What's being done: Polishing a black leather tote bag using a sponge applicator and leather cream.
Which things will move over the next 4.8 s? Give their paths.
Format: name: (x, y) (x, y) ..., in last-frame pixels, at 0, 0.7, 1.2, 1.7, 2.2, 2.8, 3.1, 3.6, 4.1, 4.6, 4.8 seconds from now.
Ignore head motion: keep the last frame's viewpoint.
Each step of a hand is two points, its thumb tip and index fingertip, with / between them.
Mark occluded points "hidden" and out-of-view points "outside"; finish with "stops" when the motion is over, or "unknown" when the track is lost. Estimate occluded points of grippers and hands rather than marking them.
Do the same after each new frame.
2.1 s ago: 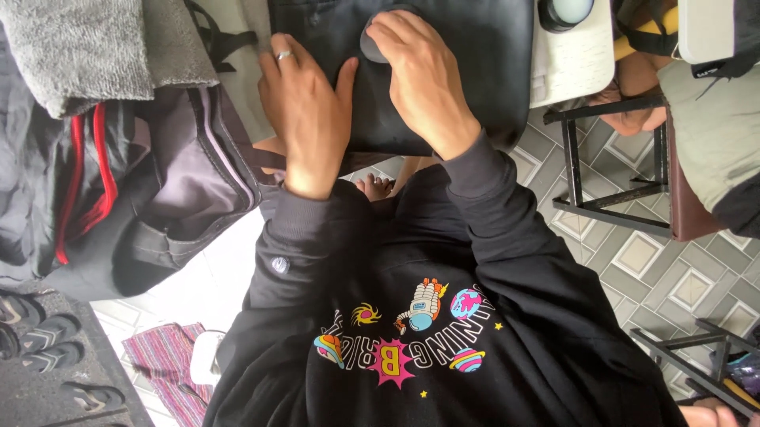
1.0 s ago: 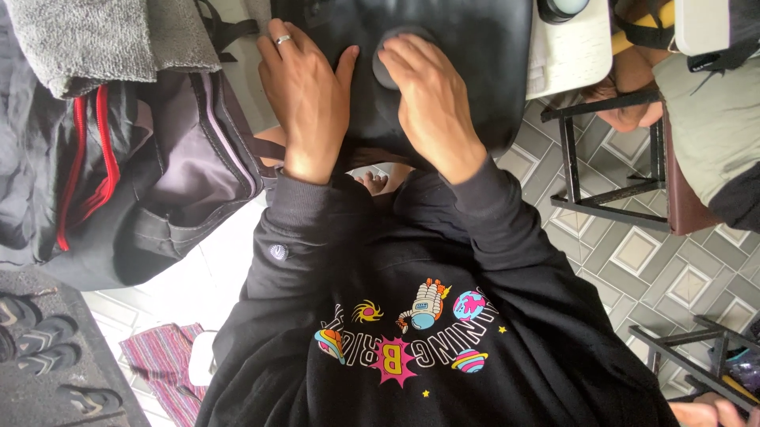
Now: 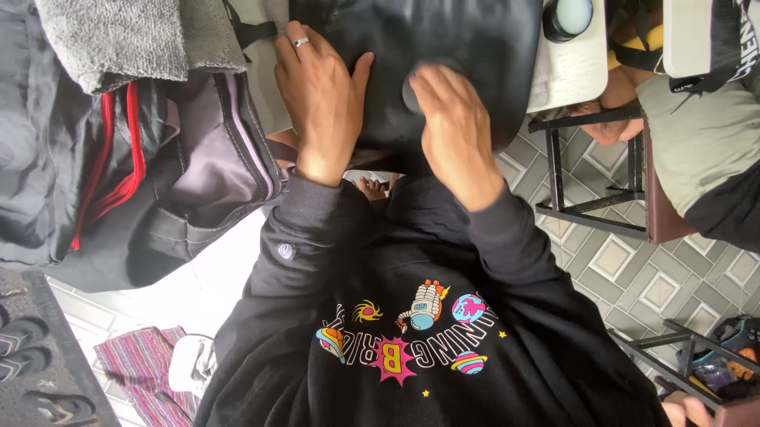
round dark grey sponge applicator: (435, 89) (422, 27) (415, 53) (419, 58) (422, 68) (436, 90) (420, 64) (425, 59) (409, 34) (457, 82) (461, 72)
left hand: (365, 51)/(298, 29) (376, 70)/(310, 6) (383, 76)/(312, 6) (383, 77)/(313, 5) (378, 71)/(306, 9) (373, 69)/(309, 18) (371, 70)/(316, 23) (372, 78)/(319, 28) (371, 78)/(314, 25) (373, 77)/(315, 25) (374, 76)/(320, 22)
right hand: (431, 109)/(411, 81) (417, 50)/(396, 15) (416, 77)/(390, 39) (421, 80)/(394, 54) (420, 88)/(399, 55) (436, 117)/(418, 88) (414, 86)/(403, 56) (415, 77)/(403, 55) (402, 72)/(388, 28) (436, 107)/(436, 81) (442, 101)/(439, 63)

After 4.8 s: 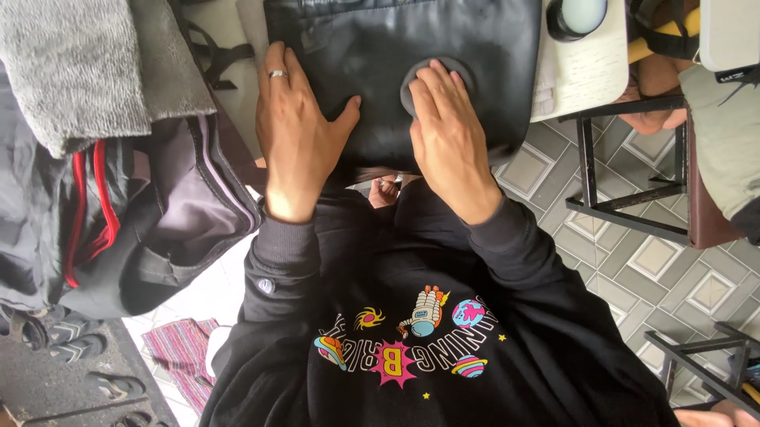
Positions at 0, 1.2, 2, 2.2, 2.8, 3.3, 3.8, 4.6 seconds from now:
round dark grey sponge applicator: (436, 90) (440, 70) (457, 50) (461, 55) (470, 45) (473, 27) (491, 87) (501, 32)
left hand: (351, 98)/(287, 52) (416, 124)/outside (410, 123)/(393, 1) (411, 121)/(395, 1) (408, 120)/(393, 10) (411, 120)/(394, 4) (409, 117)/(393, 3) (452, 118)/outside
right hand: (421, 120)/(411, 84) (429, 85)/(415, 67) (446, 72)/(431, 50) (450, 82)/(434, 60) (455, 74)/(442, 46) (457, 52)/(448, 20) (477, 105)/(469, 80) (477, 50)/(472, 15)

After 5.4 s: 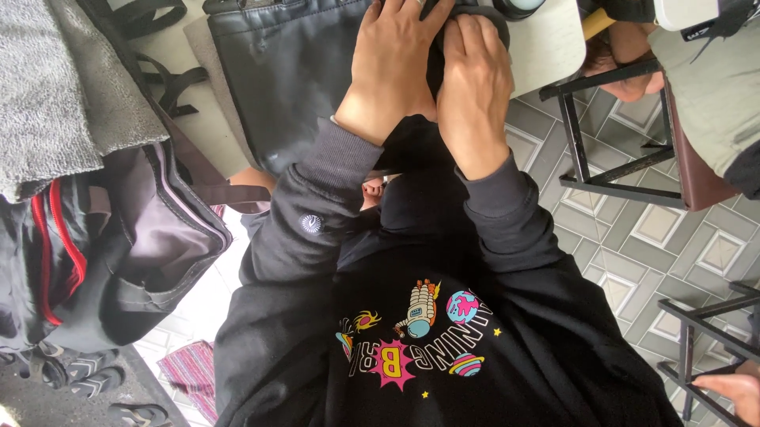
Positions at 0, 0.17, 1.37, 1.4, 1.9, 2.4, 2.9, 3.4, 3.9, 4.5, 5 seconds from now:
round dark grey sponge applicator: (471, 33) (479, 66) (482, 47) (481, 40) (488, 91) (476, 31) (488, 81) (478, 57) (456, 82) (435, 96) (438, 115)
left hand: (431, 99)/outside (425, 107)/outside (425, 106)/outside (425, 106)/outside (424, 105)/outside (423, 105)/outside (427, 110)/outside (389, 141)/(368, 91) (394, 132)/(371, 67) (373, 90)/(372, 69) (356, 93)/(371, 66)
right hand: (450, 52)/(450, 19) (459, 86)/(453, 60) (458, 64)/(457, 35) (456, 56)/(456, 26) (469, 119)/(463, 86) (450, 51)/(449, 19) (470, 112)/(462, 74) (459, 79)/(448, 48) (439, 111)/(428, 77) (418, 122)/(406, 91) (424, 140)/(410, 119)

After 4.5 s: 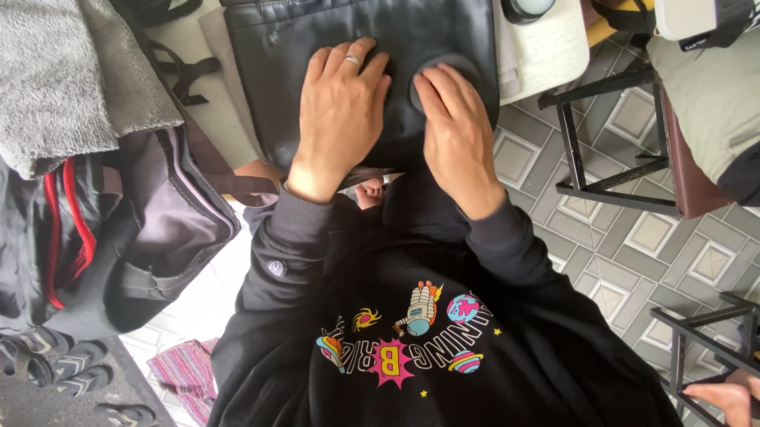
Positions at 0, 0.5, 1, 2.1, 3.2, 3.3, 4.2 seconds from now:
round dark grey sponge applicator: (444, 84) (446, 103) (453, 107) (488, 107) (455, 94) (422, 91) (328, 113)
left hand: (383, 76)/(383, 54) (366, 79)/(382, 52) (361, 80)/(386, 50) (362, 77)/(387, 49) (319, 147)/(263, 120) (325, 143)/(238, 128) (278, 139)/(248, 116)
right hand: (427, 110)/(416, 78) (431, 128)/(419, 106) (435, 133)/(424, 111) (466, 126)/(463, 100) (437, 120)/(425, 89) (407, 126)/(389, 94) (331, 143)/(299, 108)

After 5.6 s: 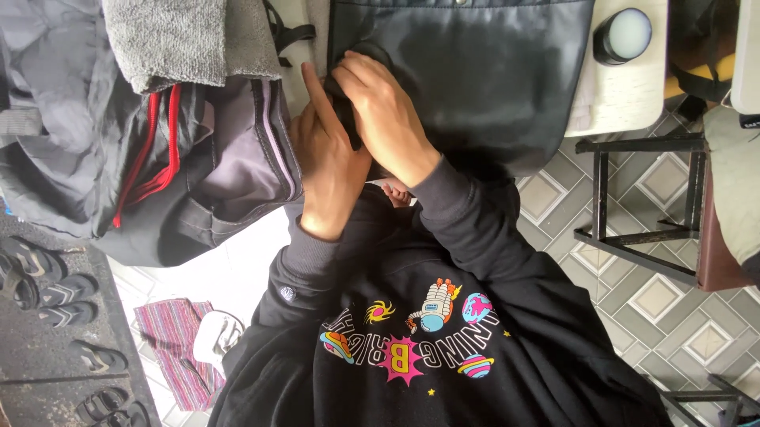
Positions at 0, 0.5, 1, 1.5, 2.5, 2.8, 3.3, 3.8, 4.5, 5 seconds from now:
round dark grey sponge applicator: (360, 72) (442, 43) (354, 81) (442, 92) (470, 47) (418, 59) (430, 33) (534, 26) (476, 72) (511, 45)
left hand: (369, 118)/(306, 72) (386, 129)/(326, 85) (364, 109)/(296, 77) (385, 122)/(318, 76) (387, 126)/(328, 82) (386, 128)/(329, 83) (385, 124)/(327, 81) stops
right hand: (355, 95)/(334, 74) (436, 63)/(427, 38) (352, 91)/(333, 78) (434, 105)/(424, 85) (459, 75)/(446, 39) (416, 85)/(393, 64) (430, 60)/(406, 40) (521, 46)/(515, 11) (468, 93)/(454, 72) (498, 70)/(491, 32)

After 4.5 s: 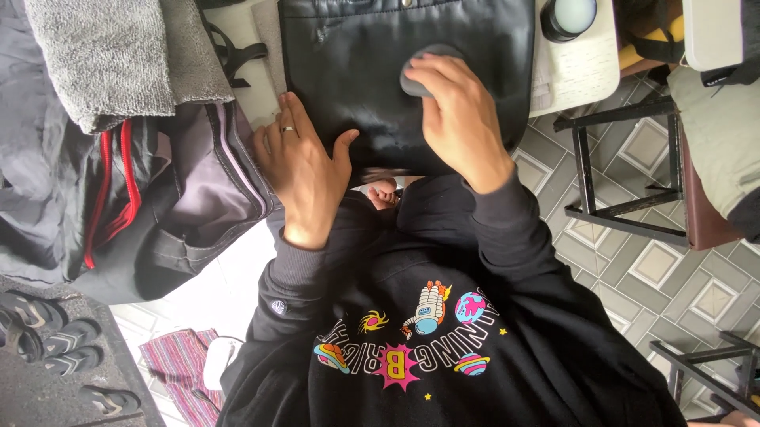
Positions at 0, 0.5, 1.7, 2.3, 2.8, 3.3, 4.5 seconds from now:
round dark grey sponge applicator: (431, 71) (462, 40) (418, 146) (380, 153) (459, 142) (440, 145) (540, 124)
right hand: (426, 92)/(409, 73) (454, 66)/(441, 30) (402, 166)/(392, 150) (371, 181)/(355, 156) (438, 152)/(433, 133) (424, 159)/(416, 142) (517, 138)/(516, 119)

